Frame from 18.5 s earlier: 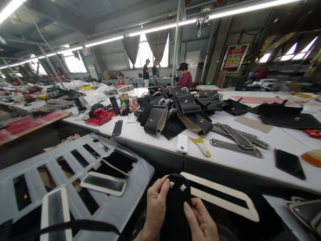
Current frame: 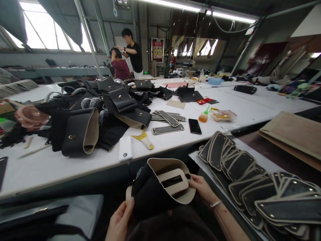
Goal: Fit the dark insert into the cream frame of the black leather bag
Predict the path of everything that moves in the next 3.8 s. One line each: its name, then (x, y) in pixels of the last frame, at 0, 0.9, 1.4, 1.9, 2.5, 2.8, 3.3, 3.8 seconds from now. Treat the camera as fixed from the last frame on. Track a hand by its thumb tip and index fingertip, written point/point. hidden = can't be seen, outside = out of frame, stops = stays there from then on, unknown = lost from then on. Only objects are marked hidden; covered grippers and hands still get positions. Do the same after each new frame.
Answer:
cream slotted frame: (167, 183) (167, 183) (169, 183) (161, 188) (157, 190) (156, 189) (159, 186) (160, 188)
black leather bag: (160, 189) (157, 184) (156, 185) (153, 199) (158, 199) (157, 200) (160, 198) (161, 200)
left hand: (133, 201)/(135, 210) (126, 190)/(126, 203) (125, 186)/(124, 200) (121, 191)/(123, 204) (132, 193)/(132, 200) (138, 194)/(133, 197) (129, 194)/(131, 205) (128, 195)/(132, 205)
right hand: (185, 180)/(185, 185) (184, 176)/(184, 183) (182, 176)/(180, 177) unknown

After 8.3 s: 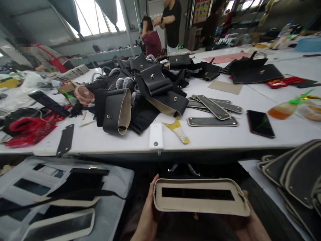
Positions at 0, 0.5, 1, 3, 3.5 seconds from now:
cream slotted frame: (199, 195) (192, 196) (191, 194) (191, 194) (198, 196)
right hand: (241, 191)/(223, 186) (242, 185)/(222, 176) (239, 183)/(220, 175) (244, 189)/(228, 178) (252, 206)/(239, 190)

